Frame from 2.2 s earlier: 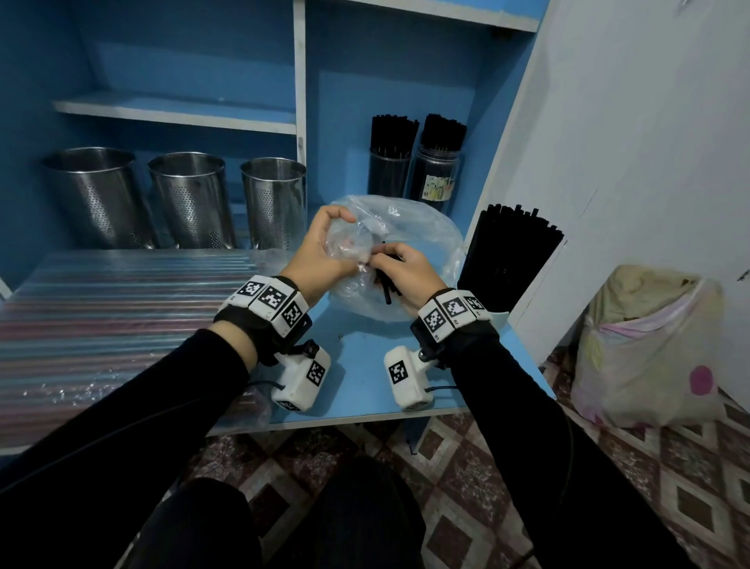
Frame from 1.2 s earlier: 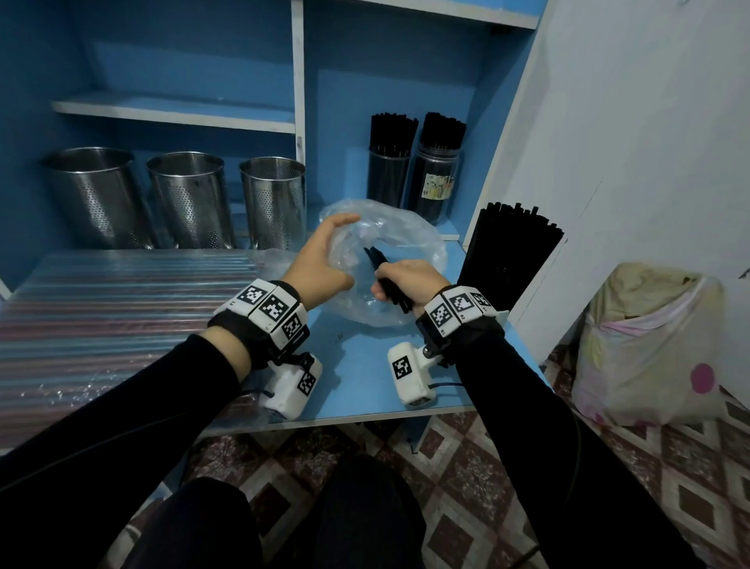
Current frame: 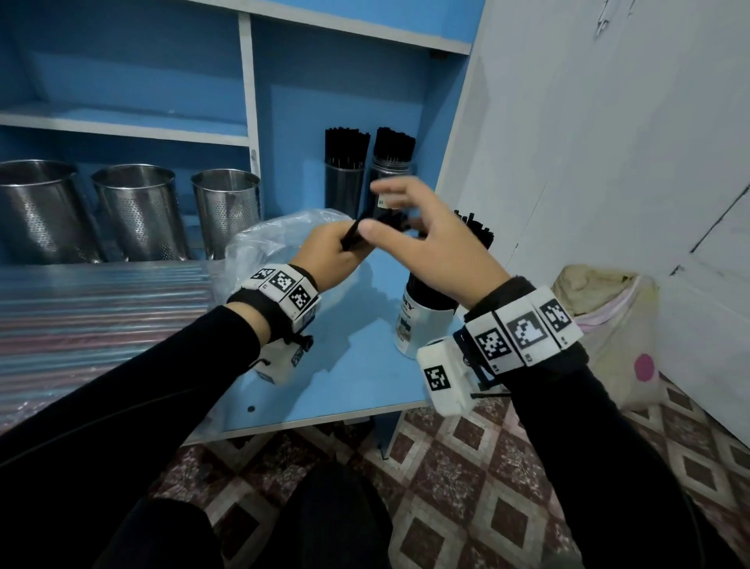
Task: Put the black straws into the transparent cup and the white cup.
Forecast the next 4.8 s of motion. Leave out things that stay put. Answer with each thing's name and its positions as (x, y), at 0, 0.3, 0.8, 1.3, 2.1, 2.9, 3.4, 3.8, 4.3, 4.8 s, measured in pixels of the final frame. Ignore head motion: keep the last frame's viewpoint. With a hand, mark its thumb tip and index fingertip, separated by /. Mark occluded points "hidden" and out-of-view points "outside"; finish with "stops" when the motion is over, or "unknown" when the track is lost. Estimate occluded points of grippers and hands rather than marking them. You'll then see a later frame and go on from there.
bunch of black straws: (369, 229) (380, 240) (365, 287) (453, 252) (469, 247) (460, 242) hidden hidden hidden hidden
white cup: (422, 325) (422, 325) (422, 325) (441, 327) (428, 336) (424, 334) stops
left hand: (369, 239)/(362, 252) (397, 263)/(397, 280) (396, 299)/(377, 324) (459, 306)/(439, 253) (445, 320)/(427, 259) (431, 324)/(420, 269) stops
right hand: (362, 221)/(368, 190) (383, 186)/(399, 122) (347, 250)/(356, 213) (421, 242)/(429, 254) (438, 236)/(443, 250) (452, 221)/(488, 168) (449, 239)/(446, 217) (440, 246)/(451, 206) (439, 250)/(441, 226) (439, 212)/(432, 222)

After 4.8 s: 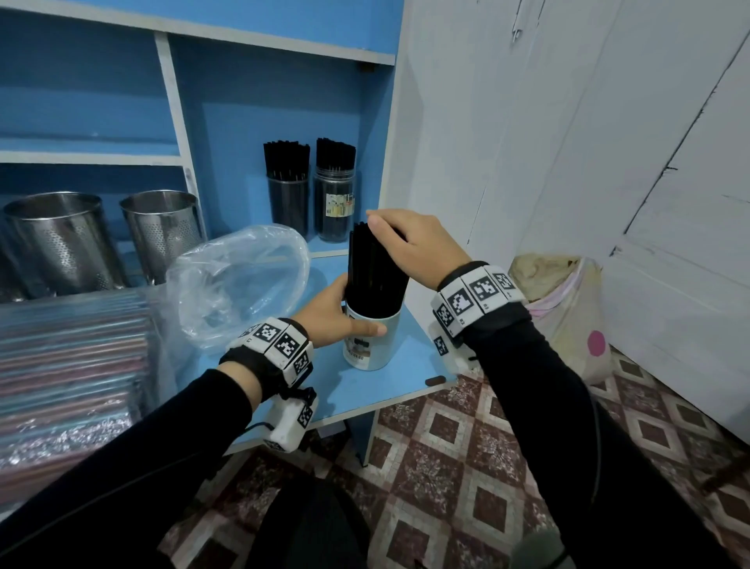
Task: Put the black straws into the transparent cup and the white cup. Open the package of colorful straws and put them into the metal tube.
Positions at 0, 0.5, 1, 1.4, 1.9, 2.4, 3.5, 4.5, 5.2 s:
clear plastic bag: (238, 284) (238, 284) (238, 284) (238, 284) (238, 284) (238, 284) (319, 269) (291, 275) (291, 275)
white cup: (370, 338) (370, 339) (320, 221) (228, 173) (236, 227) (231, 221) stops
package of colorful straws: (76, 385) (76, 385) (76, 385) (76, 385) (76, 385) (76, 385) (76, 385) (33, 399) (25, 401)
left hand: (384, 326)/(367, 275) (361, 325)/(357, 293) (279, 201)/(270, 182) (186, 210)/(112, 181) (193, 225)/(136, 201) (196, 218)/(118, 186) (275, 275)/(262, 266) outside outside
right hand: (373, 217)/(370, 226) (368, 328)/(378, 270) (310, 200)/(332, 168) (215, 156)/(239, 137) (216, 211)/(249, 207) (261, 191)/(274, 198) (368, 261)/(372, 250) (135, 333)/(148, 306) (127, 350)/(139, 282)

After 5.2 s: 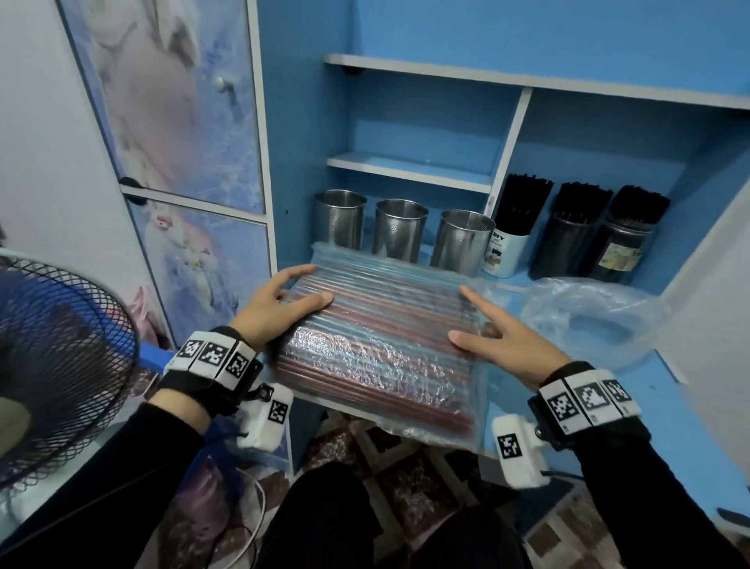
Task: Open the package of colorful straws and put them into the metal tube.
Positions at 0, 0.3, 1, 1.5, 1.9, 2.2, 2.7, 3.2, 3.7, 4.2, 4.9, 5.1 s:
package of colorful straws: (381, 340) (437, 301) (621, 300) (585, 319) (569, 327) (568, 331) (572, 335) (569, 320) (575, 324) (571, 322) (576, 320) (576, 317)
left hand: (330, 295)/(321, 267) (383, 260)/(371, 224) (536, 266)/(508, 239) (575, 333)/(551, 284) (527, 316)/(528, 282) (519, 323)/(519, 292) (504, 412)/(507, 329) (480, 343)/(486, 334) (605, 385)/(604, 347) (577, 348)/(588, 333) (606, 369)/(593, 349) (602, 368)/(590, 348)
right hand: (448, 332)/(457, 283) (536, 301)/(546, 247) outside (618, 327)/(637, 326) (669, 348)/(678, 344) (663, 366)/(671, 351) (676, 432)/(709, 411) (705, 386)/(732, 377) (691, 337)/(699, 337) (724, 332)/(712, 319) (602, 339)/(601, 349) (596, 348)/(592, 347)

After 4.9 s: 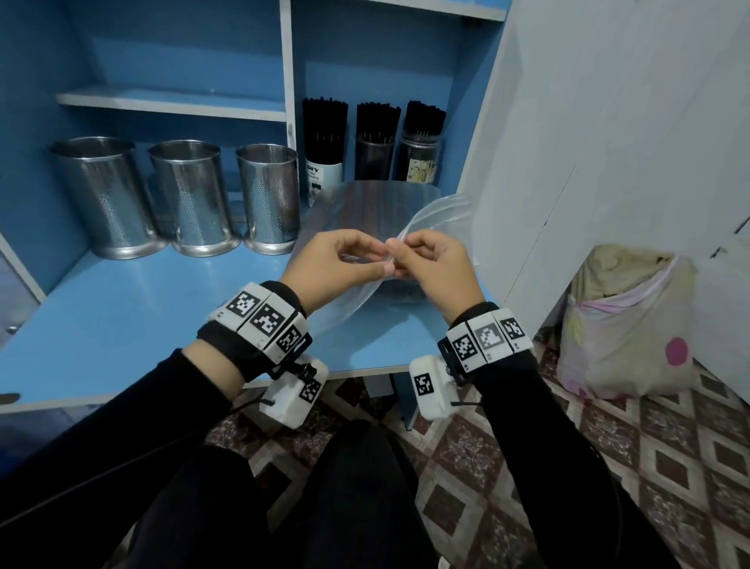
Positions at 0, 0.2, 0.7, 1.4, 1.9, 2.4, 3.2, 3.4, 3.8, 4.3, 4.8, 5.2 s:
left hand: (394, 268)/(385, 254) (392, 268)/(384, 254) (366, 269)/(372, 266) (353, 244)/(359, 231) (322, 246)/(346, 249) (286, 257)/(318, 251) (326, 277)/(328, 253) (325, 276)/(319, 269) (309, 254)/(315, 265) (317, 251)/(325, 237) (314, 254)/(335, 227) (302, 277)/(337, 243)
right hand: (391, 243)/(394, 252) (387, 252)/(387, 253) (383, 258)/(385, 268) (419, 273)/(392, 241) (431, 253)/(423, 235) (465, 267)/(435, 236) (423, 273)/(420, 250) (432, 260)/(426, 264) (422, 252)/(428, 239) (414, 256)/(404, 246) (420, 226)/(412, 225) (424, 274)/(407, 244)

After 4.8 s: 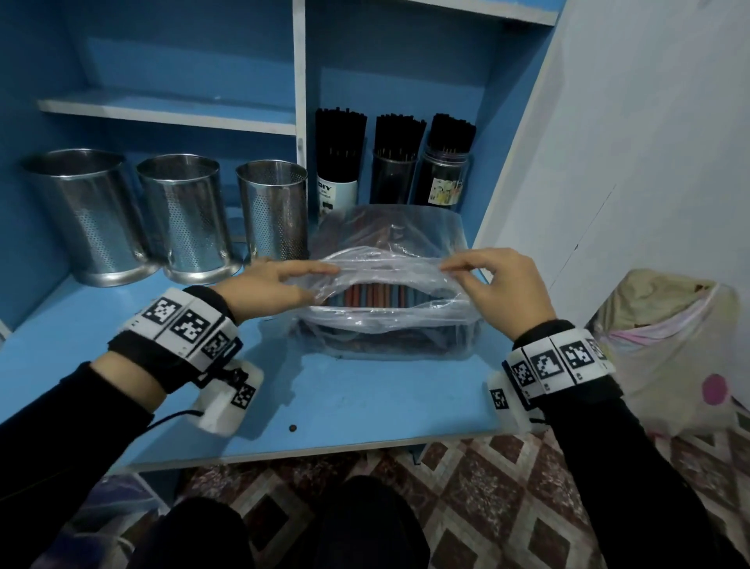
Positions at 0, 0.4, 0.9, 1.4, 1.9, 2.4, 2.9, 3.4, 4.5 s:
package of colorful straws: (389, 279) (386, 280) (407, 260) (403, 229) (407, 224) (388, 219) (379, 188) (367, 177) (390, 198)
left hand: (320, 296)/(347, 266) (305, 321)/(348, 284) (332, 272)/(345, 206) (347, 227)/(338, 196) (358, 272)/(340, 231) (366, 287)/(339, 252) (381, 246)/(332, 214) (382, 259)/(317, 208) (325, 250)/(317, 213)
right hand: (448, 267)/(439, 266) (450, 323)/(431, 287) (495, 252)/(464, 235) (467, 234)/(460, 226) (443, 258)/(468, 205) (446, 265)/(461, 195) (432, 248)/(451, 200) (415, 227)/(443, 187) (471, 212)/(462, 229)

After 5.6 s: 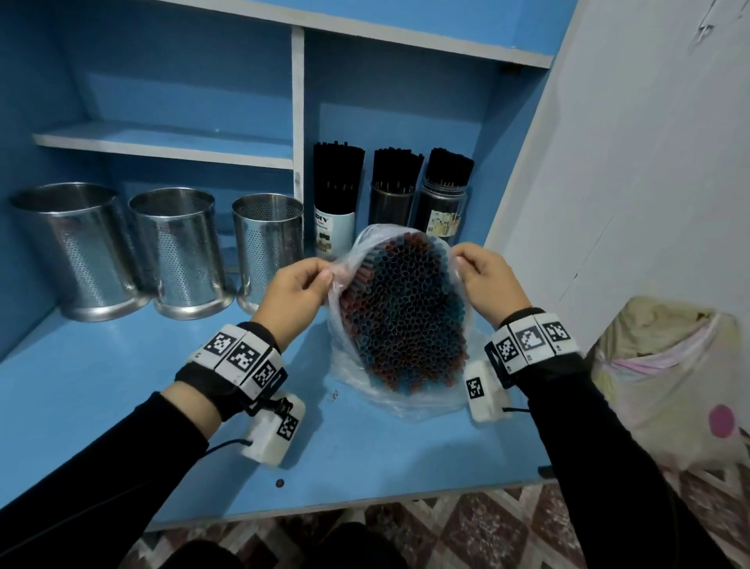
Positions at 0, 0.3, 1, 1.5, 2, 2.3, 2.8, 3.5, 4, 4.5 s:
package of colorful straws: (401, 314) (398, 330) (402, 341) (400, 339) (378, 337) (375, 335) (373, 331) (368, 335) (378, 342) (386, 338)
perforated metal tube: (268, 246) (268, 246) (268, 246) (268, 246) (268, 246) (268, 246) (268, 257) (211, 313) (201, 312) (201, 312)
left hand: (328, 272)/(343, 281) (324, 300)/(336, 275) (349, 277)/(358, 282) (335, 293)/(356, 282) (346, 294)/(358, 280) (293, 236)/(238, 216) (289, 237)/(235, 204) (234, 296)/(197, 243) (334, 309)/(323, 252) (393, 354)/(349, 268)
right hand: (456, 258)/(443, 265) (456, 284)/(449, 285) (443, 281)/(448, 302) (455, 279)/(442, 283) (360, 278)/(377, 250) (364, 290)/(375, 261) (361, 295)/(373, 266) (364, 272)/(374, 263) (394, 320)/(388, 292) (397, 337)/(396, 299)

